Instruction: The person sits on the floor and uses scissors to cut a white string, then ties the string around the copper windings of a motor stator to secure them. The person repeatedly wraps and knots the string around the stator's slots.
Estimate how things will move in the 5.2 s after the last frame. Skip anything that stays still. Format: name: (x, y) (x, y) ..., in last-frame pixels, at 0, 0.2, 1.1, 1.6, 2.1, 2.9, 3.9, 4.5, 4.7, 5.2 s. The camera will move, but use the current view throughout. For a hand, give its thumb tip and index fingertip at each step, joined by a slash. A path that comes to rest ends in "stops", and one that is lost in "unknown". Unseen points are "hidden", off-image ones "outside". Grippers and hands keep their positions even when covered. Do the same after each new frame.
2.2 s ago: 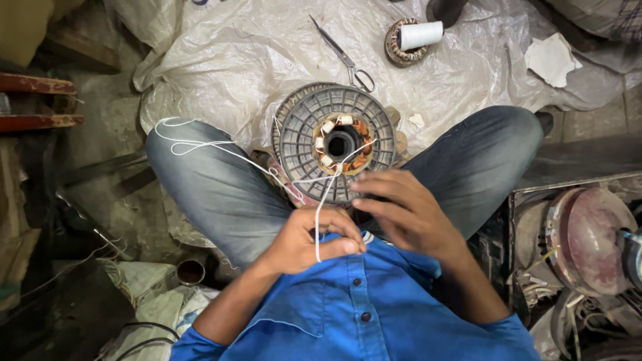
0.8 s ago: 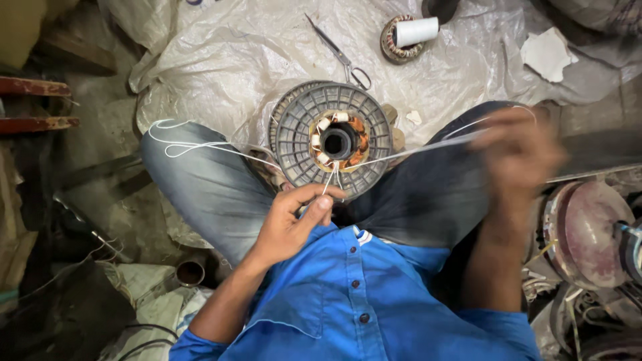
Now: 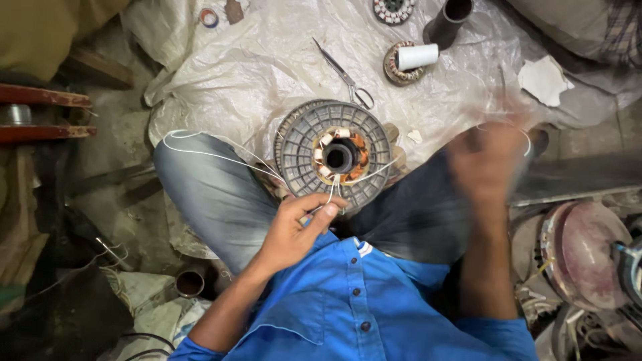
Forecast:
white string: (351, 182) (346, 179) (367, 177) (380, 166) (356, 177) (339, 184) (350, 149) stops
left hand: (333, 207)/(342, 206) (336, 208)/(346, 205) (326, 204)/(335, 200) (323, 204)/(332, 201) (321, 203)/(332, 201) (331, 209)/(341, 207) (334, 148)/(335, 127) (338, 184)/(340, 168) stops
right hand: (440, 141)/(455, 124) (382, 190)/(391, 174) (474, 132)/(492, 123) (541, 107)/(555, 109) (494, 128)/(496, 132) (378, 187)/(391, 166) (350, 192)/(357, 187) (353, 192)/(362, 190) (356, 192)/(364, 190) (351, 191)/(356, 187)

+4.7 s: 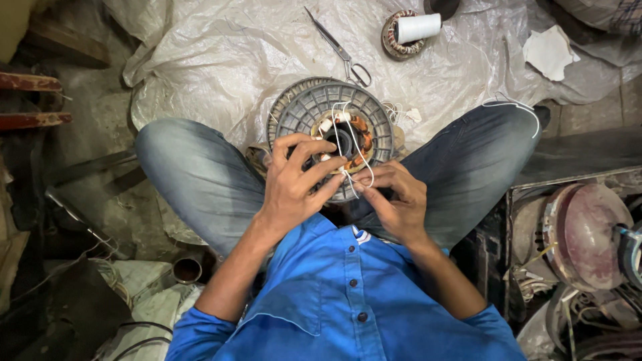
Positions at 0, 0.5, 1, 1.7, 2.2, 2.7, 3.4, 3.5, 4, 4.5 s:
white string: (353, 145) (352, 144) (341, 138) (338, 139) (338, 141) (344, 143) (342, 153) (341, 159) (342, 161) (343, 220)
right hand: (357, 184)/(366, 183) (351, 185)/(358, 181) (344, 164)/(351, 157) (347, 156)/(352, 147) (348, 154)/(352, 140) (348, 196)/(350, 184) (348, 189)/(358, 184) (346, 200)/(353, 194) (343, 192)/(351, 188) (354, 282)/(351, 274)

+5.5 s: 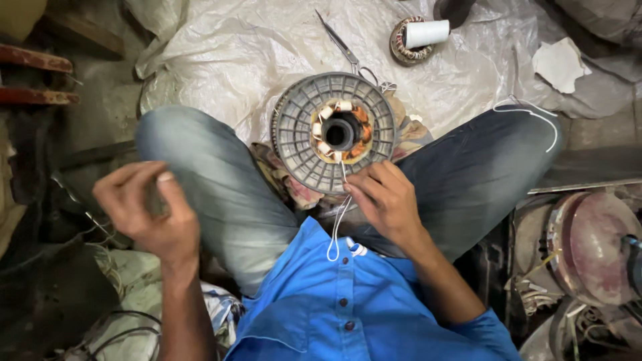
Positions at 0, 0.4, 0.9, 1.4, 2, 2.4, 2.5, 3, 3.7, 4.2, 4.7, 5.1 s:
white string: (342, 209) (357, 222) (370, 229) (363, 228) (354, 199) (352, 176) (357, 177) (347, 189) (362, 212) (356, 213) (344, 212) (338, 217)
grey ribbed plastic spool: (335, 132) (335, 132) (335, 132) (335, 132) (335, 132) (342, 129) (344, 133) (332, 138) (341, 163) (339, 166) (338, 160) (339, 160)
copper-wound stator with white ties: (341, 131) (341, 131) (341, 131) (341, 131) (341, 131) (349, 130) (353, 133) (336, 140) (348, 168) (344, 172) (343, 161) (344, 161)
left hand: (189, 175)/(187, 163) (283, 202)/(273, 190) (293, 221)/(285, 208) (314, 211)/(312, 207) (214, 223)/(214, 220) (237, 233)/(242, 233) (238, 232)/(240, 228) (230, 230)/(236, 237) (309, 187)/(308, 172) (308, 196)/(309, 181) (304, 192)/(283, 173) (185, 48)/(187, 58)
right hand: (350, 188)/(350, 178) (358, 194)/(359, 186) (368, 203)/(367, 194) (362, 200)/(362, 192) (358, 185)/(354, 175) (365, 186)/(362, 176) (367, 186)/(365, 176) (357, 193)/(355, 185) (371, 219)/(368, 212) (368, 218)/(366, 212) (344, 244)/(346, 236) (336, 245)/(337, 239)

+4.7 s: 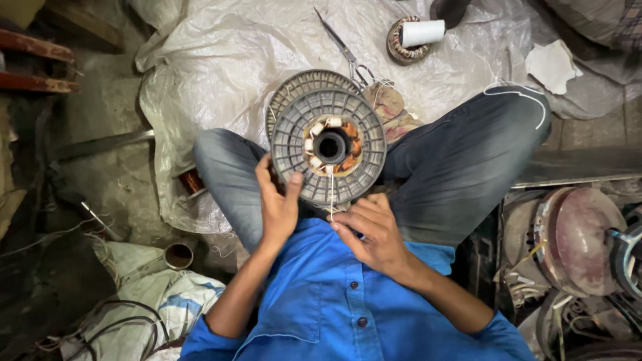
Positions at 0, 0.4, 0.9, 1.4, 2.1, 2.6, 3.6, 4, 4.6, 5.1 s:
white string: (332, 196) (325, 200) (337, 198) (333, 197) (325, 203) (372, 231) (330, 213) (282, 196) (289, 178) (317, 203)
left hand: (294, 177)/(274, 159) (176, 25)/(178, 36) (332, 158)/(334, 151) (319, 182)/(332, 173) (322, 174)/(330, 165) (337, 221)/(334, 212) (328, 267)/(317, 229) (127, 187)/(104, 181) (125, 164)/(138, 165) (287, 214)/(300, 211)
right hand: (332, 227)/(333, 219) (323, 228)/(324, 220) (340, 224)/(341, 218) (334, 220)/(336, 211) (325, 234)/(324, 224) (431, 259)/(424, 249) (339, 262)/(333, 252) (369, 213)/(373, 206) (407, 185)/(412, 176) (363, 209)/(364, 197)

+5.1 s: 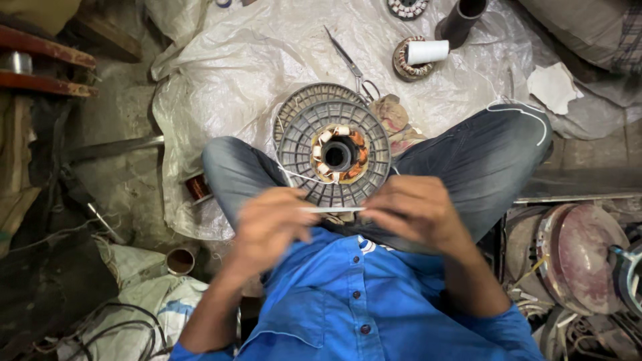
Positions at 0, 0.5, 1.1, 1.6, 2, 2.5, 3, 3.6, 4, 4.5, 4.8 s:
white string: (323, 209) (332, 201) (308, 188) (300, 177) (304, 177) (318, 172) (320, 187) (308, 178) (303, 181) (306, 192) (383, 236)
left hand: (294, 218)/(307, 217) (336, 238)/(326, 196) (222, 176)/(204, 161) (185, 170)/(201, 171) (351, 234)/(353, 200) (281, 192)/(258, 173) (317, 199)/(317, 196) (333, 223)/(339, 227) (344, 232)/(348, 239) (359, 239)/(367, 246) (356, 254)/(366, 249)
right hand: (368, 216)/(369, 205) (351, 234)/(351, 222) (369, 213)/(370, 205) (403, 185)/(408, 178) (355, 227)/(357, 217) (366, 209)/(370, 199) (383, 193)/(384, 181) (374, 217)/(372, 190) (380, 201)/(384, 175) (373, 211)/(368, 207) (580, 145)/(562, 142)

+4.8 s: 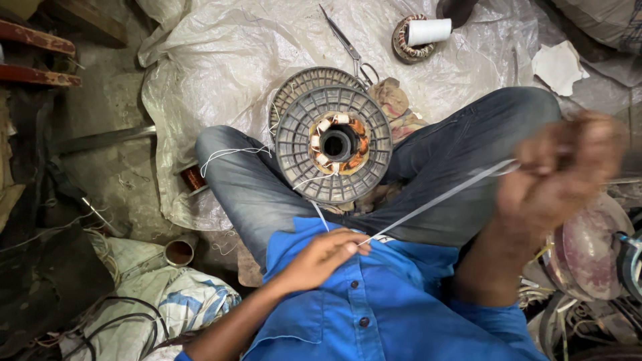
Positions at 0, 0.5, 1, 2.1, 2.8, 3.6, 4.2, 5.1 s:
white string: (386, 229) (310, 181) (318, 177) (264, 149) (263, 146) (315, 179) (330, 199) (341, 180)
left hand: (358, 247)/(368, 241) (351, 202)/(349, 197) (336, 190)/(330, 190) (332, 178)/(330, 154) (330, 178)/(327, 160) (339, 188)/(337, 179) (347, 231)/(348, 209) (332, 208)/(353, 201)
right hand: (598, 132)/(579, 129) (359, 201)/(362, 192) (366, 201)/(368, 193) (386, 138)/(395, 137) (372, 147)/(383, 147) (349, 159)/(354, 146) (325, 275)/(321, 253) (493, 120)/(525, 99)

